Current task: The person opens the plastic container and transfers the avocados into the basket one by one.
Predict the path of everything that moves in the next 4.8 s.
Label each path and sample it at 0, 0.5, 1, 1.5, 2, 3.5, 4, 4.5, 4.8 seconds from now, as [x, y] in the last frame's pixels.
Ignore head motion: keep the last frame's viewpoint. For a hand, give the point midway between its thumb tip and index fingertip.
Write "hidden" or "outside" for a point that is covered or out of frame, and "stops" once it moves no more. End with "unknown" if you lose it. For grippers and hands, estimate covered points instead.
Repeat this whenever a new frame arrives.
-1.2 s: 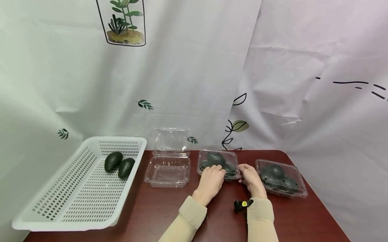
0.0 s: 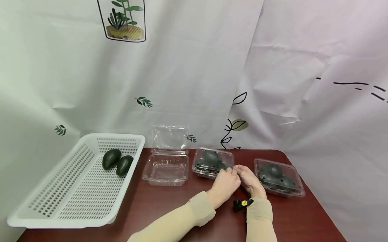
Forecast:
left hand: [232, 179] [233, 177] [235, 174] [222, 175] [203, 167] [200, 155] [201, 142] [199, 128] [197, 127]

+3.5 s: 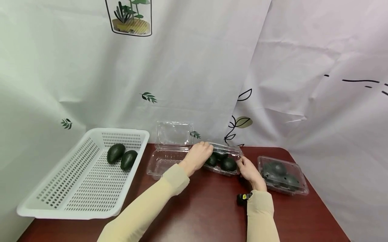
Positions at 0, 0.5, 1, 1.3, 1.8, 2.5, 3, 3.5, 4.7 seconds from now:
left hand: [203, 151] [205, 139] [203, 124] [201, 123] [205, 125] [226, 145] [233, 162] [232, 168] [232, 169]

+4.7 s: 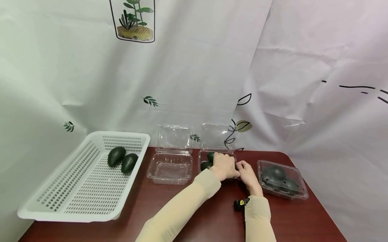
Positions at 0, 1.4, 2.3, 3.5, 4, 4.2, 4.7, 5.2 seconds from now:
dark green avocado: [228, 168] [174, 131] [110, 155] [96, 164] [99, 164] [99, 165] [97, 168] [97, 168]
left hand: [231, 172] [175, 132] [109, 154] [91, 166] [91, 165] [96, 162] [110, 144] [139, 140]

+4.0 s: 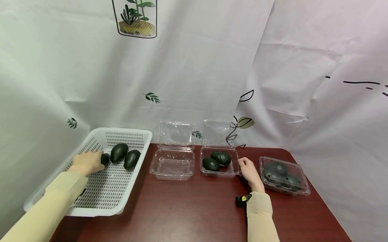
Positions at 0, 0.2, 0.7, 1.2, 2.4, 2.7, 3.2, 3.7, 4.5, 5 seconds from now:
dark green avocado: [221, 159] [221, 159] [221, 159] [221, 159] [221, 159] [221, 159] [221, 159] [225, 159] [230, 162] [231, 163]
left hand: [95, 162] [99, 158] [113, 141] [141, 137] unknown

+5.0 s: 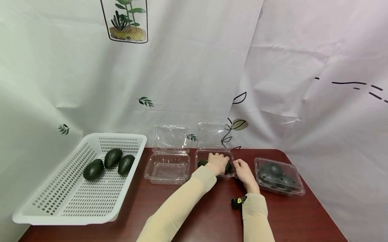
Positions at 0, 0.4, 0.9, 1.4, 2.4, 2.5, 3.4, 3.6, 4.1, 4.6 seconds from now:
dark green avocado: [224, 165] [225, 164] [220, 156] [192, 150] [131, 149] [127, 150] [115, 172] [116, 175] [117, 180] [113, 182]
left hand: [224, 168] [225, 167] [219, 158] [191, 152] [128, 151] [124, 152] [112, 176] [112, 181] [115, 185] [115, 175]

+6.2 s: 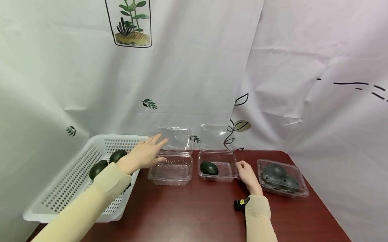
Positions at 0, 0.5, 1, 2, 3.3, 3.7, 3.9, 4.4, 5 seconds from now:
dark green avocado: [209, 169] [209, 169] [209, 169] [210, 169] [215, 166] [213, 157] [208, 158] [192, 152] [155, 171]
left hand: [164, 150] [181, 156] [195, 158] [210, 169] [211, 169] [211, 161] [206, 161] [190, 154] [154, 172]

